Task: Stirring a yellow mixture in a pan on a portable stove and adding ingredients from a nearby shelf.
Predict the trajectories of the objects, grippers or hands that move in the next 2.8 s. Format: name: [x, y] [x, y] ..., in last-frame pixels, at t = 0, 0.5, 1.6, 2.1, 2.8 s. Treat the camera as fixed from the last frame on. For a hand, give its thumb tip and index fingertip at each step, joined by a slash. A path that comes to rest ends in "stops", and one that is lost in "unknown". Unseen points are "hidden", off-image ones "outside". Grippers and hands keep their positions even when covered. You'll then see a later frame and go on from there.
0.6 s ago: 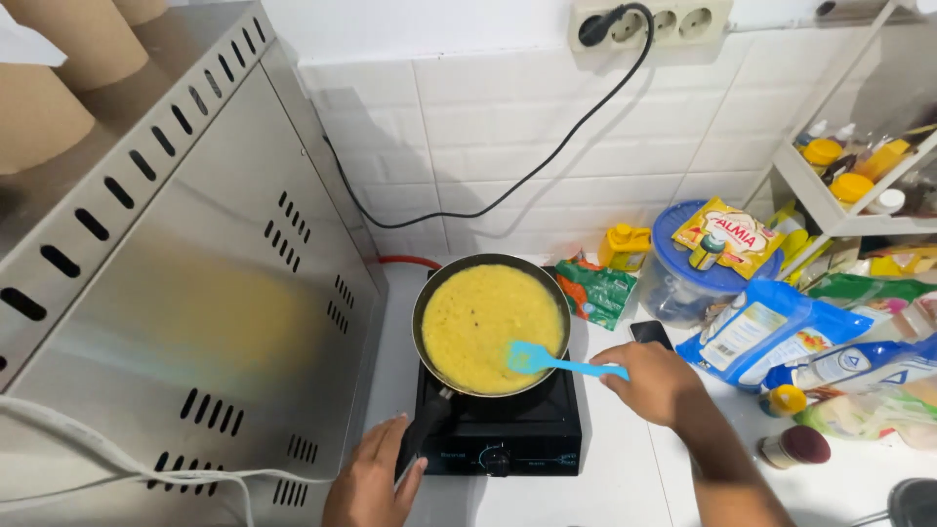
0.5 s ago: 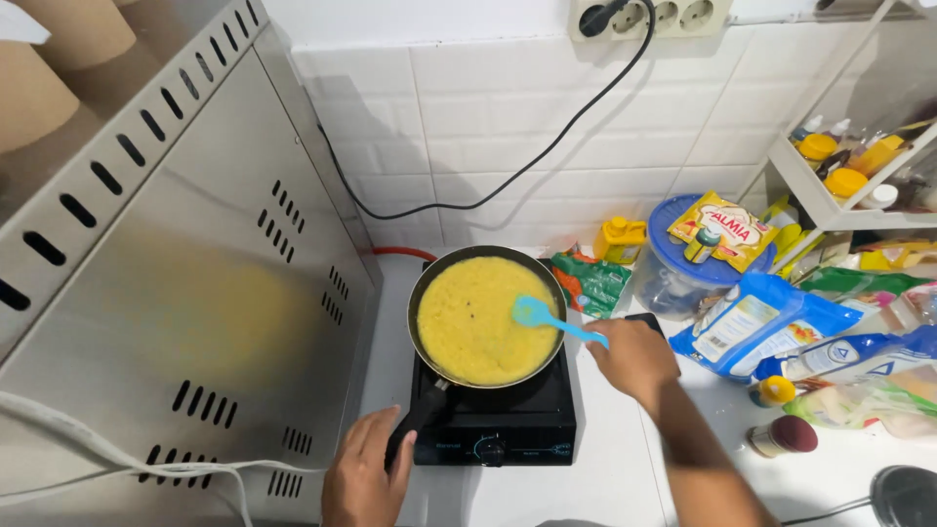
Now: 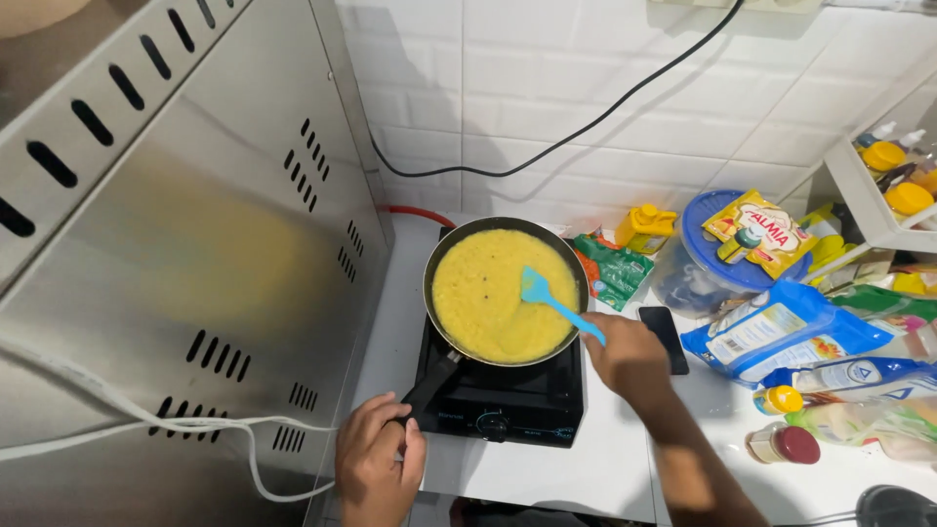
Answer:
blue silicone spatula: [561, 307] [541, 315] [609, 265] [547, 351] [578, 308]
left hand: [407, 423]/[405, 450] [414, 450]/[384, 421] [415, 438]/[391, 430] [416, 438]/[395, 431] [430, 425]/[404, 404]
right hand: [586, 339]/[584, 325] [617, 299]/[598, 313] [638, 240]/[655, 255] [572, 369]/[579, 356] [598, 320]/[599, 315]

